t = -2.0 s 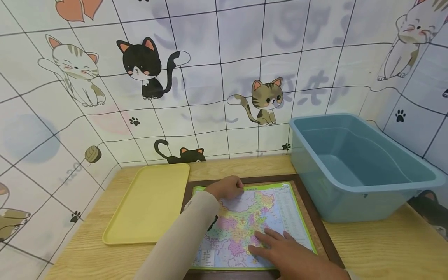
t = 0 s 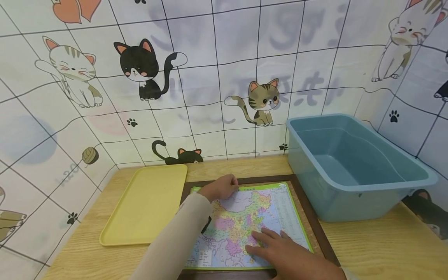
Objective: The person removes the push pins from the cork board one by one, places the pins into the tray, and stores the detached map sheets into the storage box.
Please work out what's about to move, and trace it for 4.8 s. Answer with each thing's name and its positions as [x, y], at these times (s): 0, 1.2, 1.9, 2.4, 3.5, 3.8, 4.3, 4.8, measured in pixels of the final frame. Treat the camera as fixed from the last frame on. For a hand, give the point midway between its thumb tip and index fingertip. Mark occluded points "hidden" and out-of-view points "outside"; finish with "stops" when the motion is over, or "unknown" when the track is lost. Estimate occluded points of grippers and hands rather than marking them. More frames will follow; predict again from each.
small metal push pin: hidden [225, 182] [207, 182] [197, 180] [181, 186] [178, 186] [175, 188] [174, 191]
left hand: [240, 187] [231, 186] [213, 183] [203, 184] [188, 190] [185, 191] [183, 192] [182, 196]

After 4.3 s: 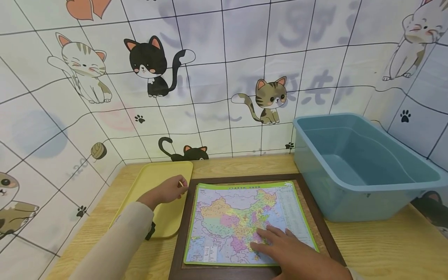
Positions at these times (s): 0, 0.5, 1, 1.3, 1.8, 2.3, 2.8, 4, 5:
left hand: [189, 189] [188, 193] [187, 194] [185, 195] [185, 194] [183, 194] [183, 194] [200, 189] [202, 195]

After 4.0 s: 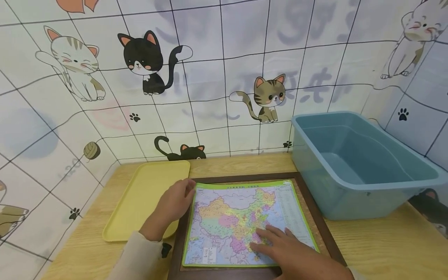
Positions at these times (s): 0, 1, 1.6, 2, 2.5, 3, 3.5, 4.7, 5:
left hand: [198, 189] [200, 195] [202, 193] [202, 190] [202, 184] [202, 181] [205, 184] [215, 191] [213, 189]

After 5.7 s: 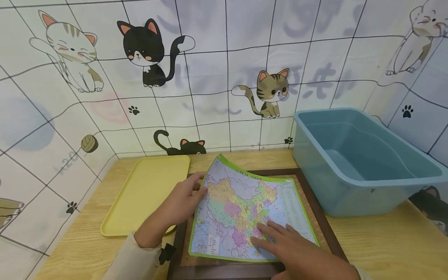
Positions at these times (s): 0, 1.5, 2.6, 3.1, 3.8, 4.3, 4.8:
green-bordered map sheet: [249, 213] [243, 207] [236, 194] [239, 191] [240, 189] [240, 189] [238, 185]
left hand: [213, 182] [205, 174] [196, 167] [195, 166] [196, 165] [195, 164] [193, 162]
right hand: [262, 263] [261, 259] [268, 233] [305, 218] [366, 196] stops

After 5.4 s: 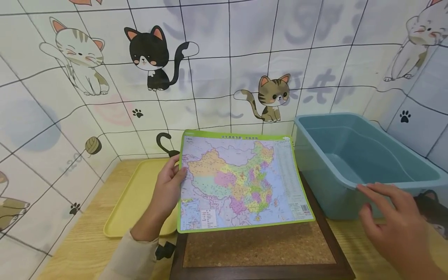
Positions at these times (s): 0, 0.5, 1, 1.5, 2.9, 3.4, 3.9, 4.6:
green-bordered map sheet: [240, 181] [242, 174] [245, 167] [260, 156] [292, 145] [305, 146] [313, 149] [324, 152]
left hand: [190, 160] [187, 158] [189, 157] [200, 145] [240, 127] [252, 124] [265, 123] [283, 125]

